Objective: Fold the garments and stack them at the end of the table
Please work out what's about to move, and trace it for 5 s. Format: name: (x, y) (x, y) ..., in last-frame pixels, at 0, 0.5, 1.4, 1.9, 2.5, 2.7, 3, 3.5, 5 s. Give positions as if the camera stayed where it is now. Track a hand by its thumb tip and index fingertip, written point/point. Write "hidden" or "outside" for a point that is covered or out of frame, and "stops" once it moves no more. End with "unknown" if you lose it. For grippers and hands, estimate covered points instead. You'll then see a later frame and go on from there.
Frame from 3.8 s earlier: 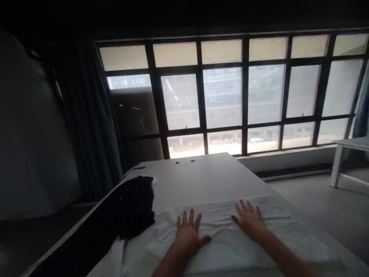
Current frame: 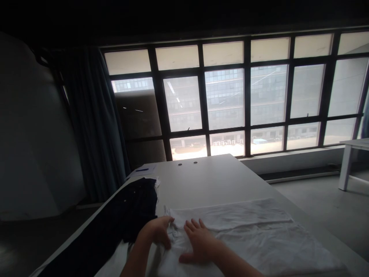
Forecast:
white shirt: (234, 240) (239, 240) (243, 240) (244, 240) (247, 241) (246, 240) (246, 240) (247, 241) (221, 213)
left hand: (168, 252)/(174, 220) (186, 230)/(187, 207) (191, 212)/(192, 211) (193, 213)/(192, 221) (194, 216)/(193, 220) (192, 214)/(193, 220) (192, 214)/(193, 219) (206, 229)/(208, 220) (190, 252)/(195, 243)
right hand: (181, 263)/(183, 225) (191, 229)/(191, 212) (209, 220)/(209, 214) (202, 222)/(204, 220) (209, 216)/(209, 214) (207, 210)/(208, 209) (210, 212)/(210, 211) (212, 215)/(211, 213) (196, 213)/(197, 208)

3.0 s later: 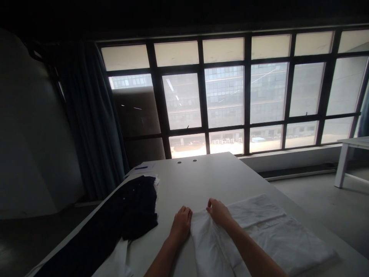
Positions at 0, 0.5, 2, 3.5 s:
white shirt: (245, 237) (246, 238) (220, 210) (222, 211)
left hand: (191, 211)/(193, 216) (206, 226)/(208, 217) (190, 249)/(195, 240) (189, 270)/(208, 240)
right hand: (209, 209)/(209, 208) (211, 212)/(210, 211) (195, 211)/(197, 206) (216, 231)/(212, 222)

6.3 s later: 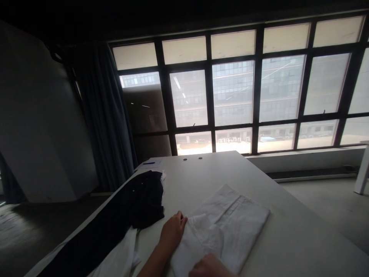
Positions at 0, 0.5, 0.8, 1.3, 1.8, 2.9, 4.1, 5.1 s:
white shirt: (219, 231) (202, 226) (201, 226) (201, 226) (201, 227) (210, 224) (224, 231) (226, 232)
left hand: (185, 218)/(183, 221) (172, 212)/(172, 217) (173, 212)/(172, 218) (174, 214)/(175, 216) (173, 212)/(174, 215) (199, 239)/(191, 212) (205, 248)/(208, 228) (203, 249)/(208, 239)
right hand: (194, 273)/(196, 269) (203, 243)/(209, 252) (206, 246)/(212, 253) (203, 249)/(209, 254) (205, 243)/(210, 252) (206, 236)/(206, 239) (245, 204)/(247, 199) (255, 212)/(242, 197)

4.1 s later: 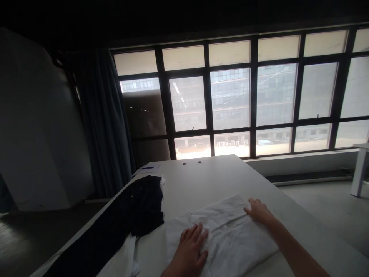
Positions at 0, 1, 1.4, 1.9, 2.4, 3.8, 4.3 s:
white shirt: (225, 237) (226, 238) (228, 233) (231, 228) (229, 229) (238, 227) (239, 225)
left hand: (206, 254)/(209, 233) (203, 256)/(208, 245) (217, 262)/(208, 216) (223, 252)/(210, 208) (230, 252)/(214, 206) (240, 247)/(228, 206) (247, 258)/(229, 212)
right hand: (245, 209)/(247, 203) (255, 216)/(241, 201) (249, 203)/(235, 187) (245, 202)/(230, 184) (244, 196)/(233, 181) (248, 194)/(239, 182) (250, 192)/(240, 180)

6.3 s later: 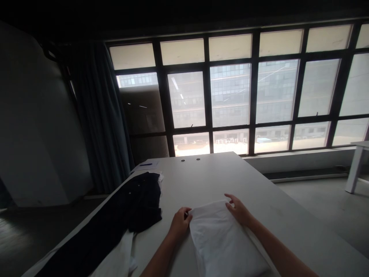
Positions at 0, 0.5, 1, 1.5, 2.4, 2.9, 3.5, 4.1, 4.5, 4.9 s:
white shirt: (222, 239) (206, 245) (208, 244) (209, 240) (211, 230) (212, 229) (211, 229) (215, 229) (218, 234) (218, 233)
left hand: (191, 215)/(192, 211) (187, 211)/(188, 212) (186, 212)/(189, 209) (242, 271)/(242, 255) outside/(237, 274) outside (238, 272)/(227, 242) (207, 236)/(198, 213) (214, 236)/(212, 217) (217, 241)/(211, 218)
right hand: (227, 204)/(223, 195) (223, 210)/(222, 213) (223, 211)/(224, 214) (225, 209)/(227, 212) (232, 202)/(232, 205) (233, 203)/(232, 204) (215, 215)/(215, 204) (220, 215)/(222, 203) unknown

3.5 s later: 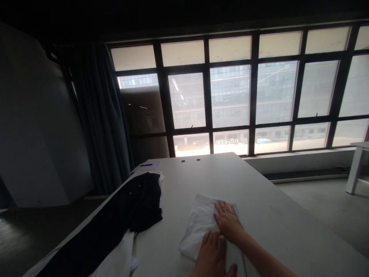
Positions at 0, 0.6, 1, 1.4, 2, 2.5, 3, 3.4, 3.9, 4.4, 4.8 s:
white shirt: (211, 229) (215, 229) (218, 234) (218, 233) (215, 228) (212, 217) (208, 206) (206, 205) (212, 241) (212, 241) (214, 238)
left hand: (238, 271)/(227, 241) (207, 236)/(198, 213) (214, 236)/(213, 217) (217, 240)/(211, 218) (225, 269)/(225, 247) (198, 253)/(201, 230) (186, 214)/(192, 215) (178, 193)/(179, 198) (192, 210)/(192, 206) (205, 230)/(197, 213) (184, 212)/(187, 209)

